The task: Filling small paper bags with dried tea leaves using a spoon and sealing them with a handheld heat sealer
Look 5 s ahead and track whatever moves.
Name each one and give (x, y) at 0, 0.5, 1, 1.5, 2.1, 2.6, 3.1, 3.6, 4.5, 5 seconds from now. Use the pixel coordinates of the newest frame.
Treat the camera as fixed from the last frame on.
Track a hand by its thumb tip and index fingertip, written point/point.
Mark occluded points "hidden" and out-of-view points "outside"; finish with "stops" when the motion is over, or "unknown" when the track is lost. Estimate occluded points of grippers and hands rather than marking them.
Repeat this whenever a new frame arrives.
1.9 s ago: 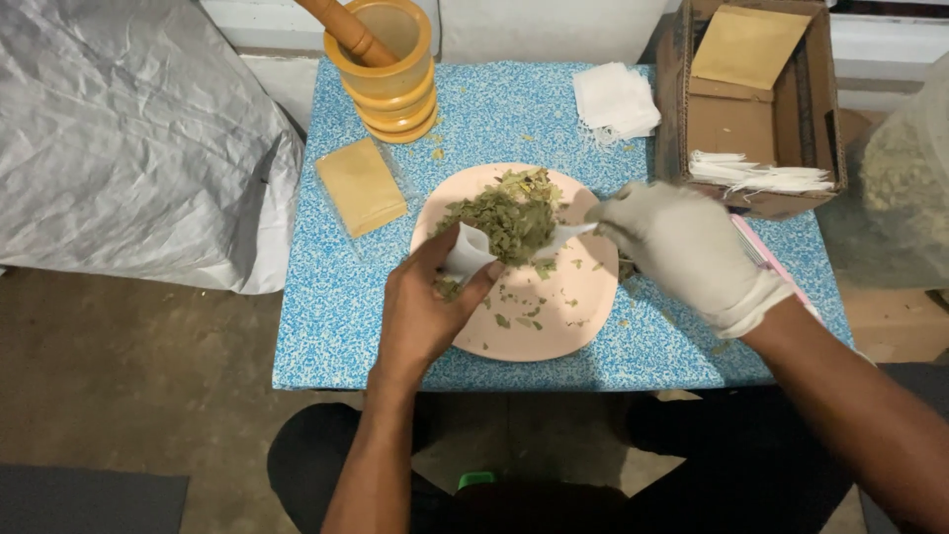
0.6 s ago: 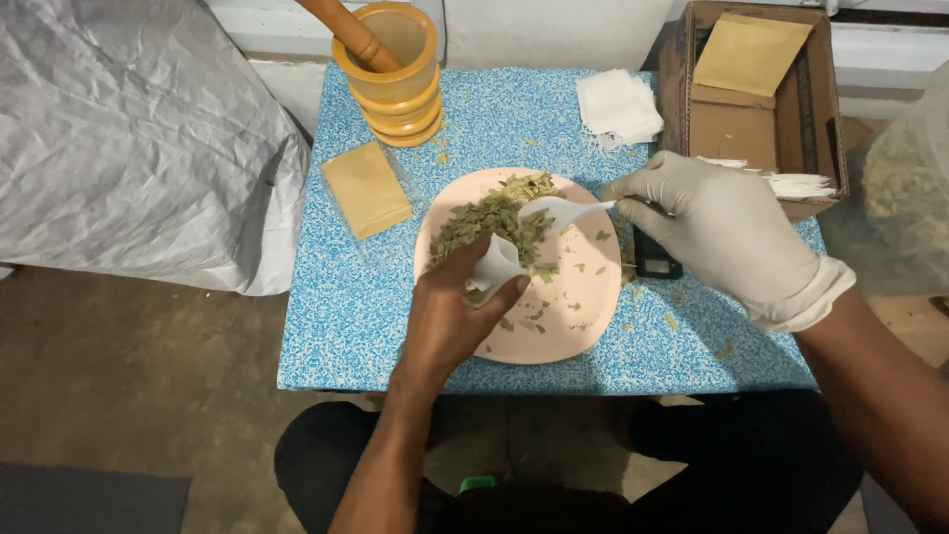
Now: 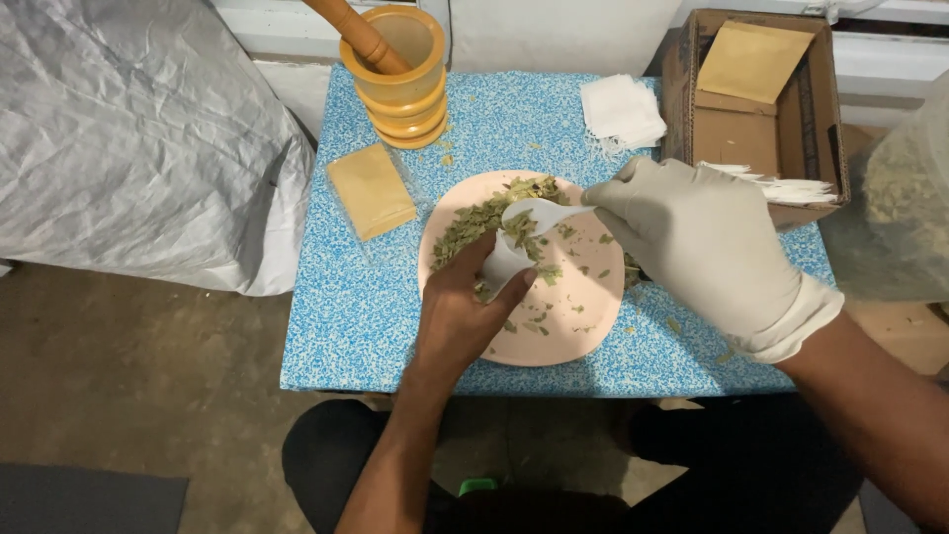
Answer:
white plastic spoon: (558, 214) (549, 218) (560, 196) (598, 185) (618, 149) (547, 281) (556, 291) stops
small white paper tea bag: (506, 263) (504, 258) (503, 255) (523, 262) (512, 250) (487, 234) (567, 243) (610, 266) (544, 235) (496, 228)
left hand: (530, 276)/(493, 230) (530, 276)/(487, 224) (529, 270)/(496, 227) (552, 281)/(528, 233) (548, 270)/(508, 221) (507, 262)/(470, 189) (518, 272)/(505, 209) (569, 284)/(573, 254) (527, 260)/(519, 234) (506, 255)/(501, 232)
right hand: (606, 202)/(592, 199) (608, 199)/(614, 227) (599, 202)/(593, 193) (576, 225)/(565, 212) (591, 197)/(579, 193) (560, 295)/(568, 272) (597, 246)/(596, 229) (639, 259)/(627, 245) (548, 254)/(560, 246) (647, 231)/(631, 215)

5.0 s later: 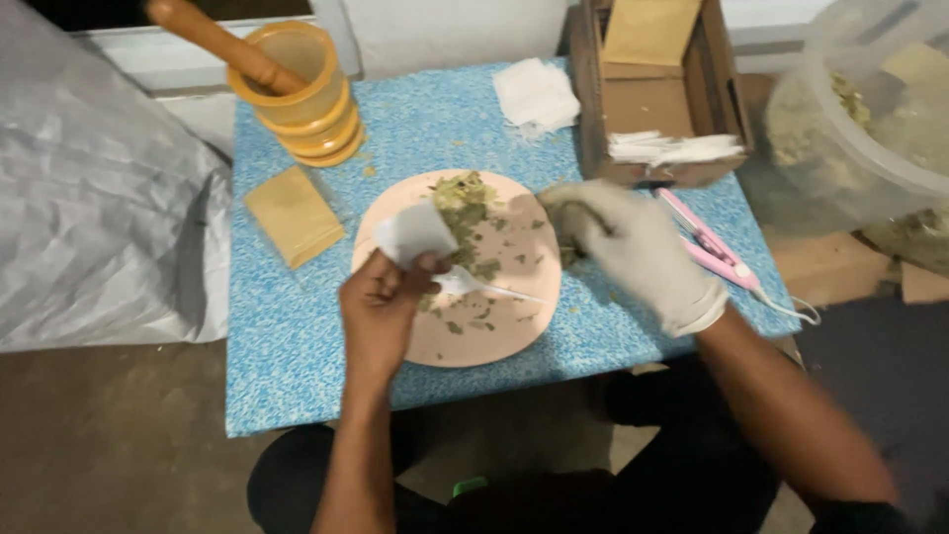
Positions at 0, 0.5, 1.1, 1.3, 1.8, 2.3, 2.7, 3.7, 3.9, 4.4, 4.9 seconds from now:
small white paper tea bag: (415, 237) (412, 228) (414, 227) (416, 227) (418, 229) (419, 228) (422, 231) (509, 362) (517, 361) (508, 316) (612, 212)
left hand: (430, 263)/(422, 240) (425, 255)/(405, 219) (425, 256)/(403, 217) (426, 257)/(404, 218) (427, 259)/(405, 219) (427, 259)/(406, 218) (431, 258)/(411, 218) (502, 361)/(522, 268) (500, 361)/(525, 271) (490, 342)/(510, 281) (424, 270)/(411, 220)
right hand: (561, 215)/(544, 202) (651, 255)/(625, 240) (635, 254)/(613, 239) (627, 259)/(606, 249) (631, 258)/(608, 246) (650, 241)/(627, 232) (642, 247)/(611, 240) (527, 353)/(511, 331) (516, 377)/(515, 334) (537, 314)/(538, 311) (628, 213)/(636, 204)

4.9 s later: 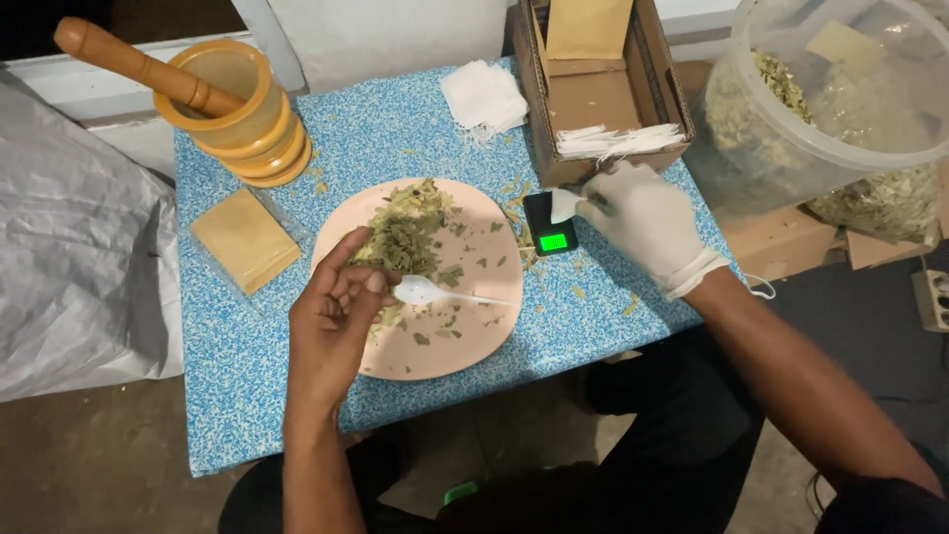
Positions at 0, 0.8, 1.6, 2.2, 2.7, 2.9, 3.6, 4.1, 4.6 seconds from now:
small white paper tea bag: (565, 206) (556, 214) (556, 214) (556, 214) (556, 214) (554, 212) (559, 209) (477, 308) (420, 251)
left hand: (377, 282)/(360, 232) (377, 283)/(364, 234) (344, 234)/(345, 197) (314, 248)/(314, 215) (317, 251)/(318, 218) (319, 253)/(321, 220) (338, 256)/(341, 222) (460, 318)/(458, 270) (420, 277)/(411, 260)
right hand: (581, 206)/(588, 197) (574, 191)/(582, 178) (611, 159)/(607, 150) (612, 216)/(665, 223) (598, 203)/(599, 185) (576, 210)/(585, 193) (572, 202)/(564, 174) (490, 284)/(431, 253) (437, 246)/(441, 230)

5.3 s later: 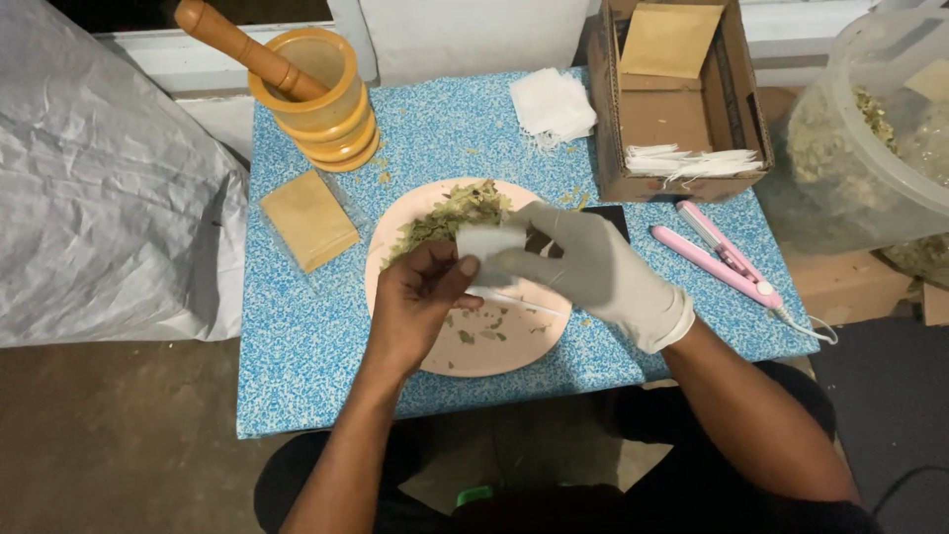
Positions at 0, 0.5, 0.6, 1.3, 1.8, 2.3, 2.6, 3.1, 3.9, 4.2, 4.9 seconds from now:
small white paper tea bag: (489, 254) (442, 233) (430, 232) (436, 236) (469, 244) (486, 245) (487, 245) (486, 252) (486, 260) stops
pink handheld heat sealer: (719, 258) (719, 258) (719, 257) (720, 254) (641, 249) (531, 222) (536, 218) (538, 220) (563, 222) (549, 222) (519, 245)
left hand: (472, 259)/(473, 258) (425, 246)/(422, 239) (412, 243)/(410, 236) (424, 243)/(418, 241) (459, 255)/(454, 221) (483, 276)/(467, 218) (485, 273)/(479, 227) (482, 270)/(480, 232) (485, 273)/(481, 226) (475, 272)/(465, 223) (465, 254)/(468, 240)
right hand: (502, 250)/(505, 234) (592, 228)/(592, 202) (661, 221)/(669, 202) (705, 278)/(726, 263) (630, 282)/(607, 243) (530, 264)/(509, 227) (523, 267)/(508, 236) (523, 265)/(510, 222) (504, 268)/(522, 247) (503, 261)/(499, 234) (496, 269)/(489, 253)

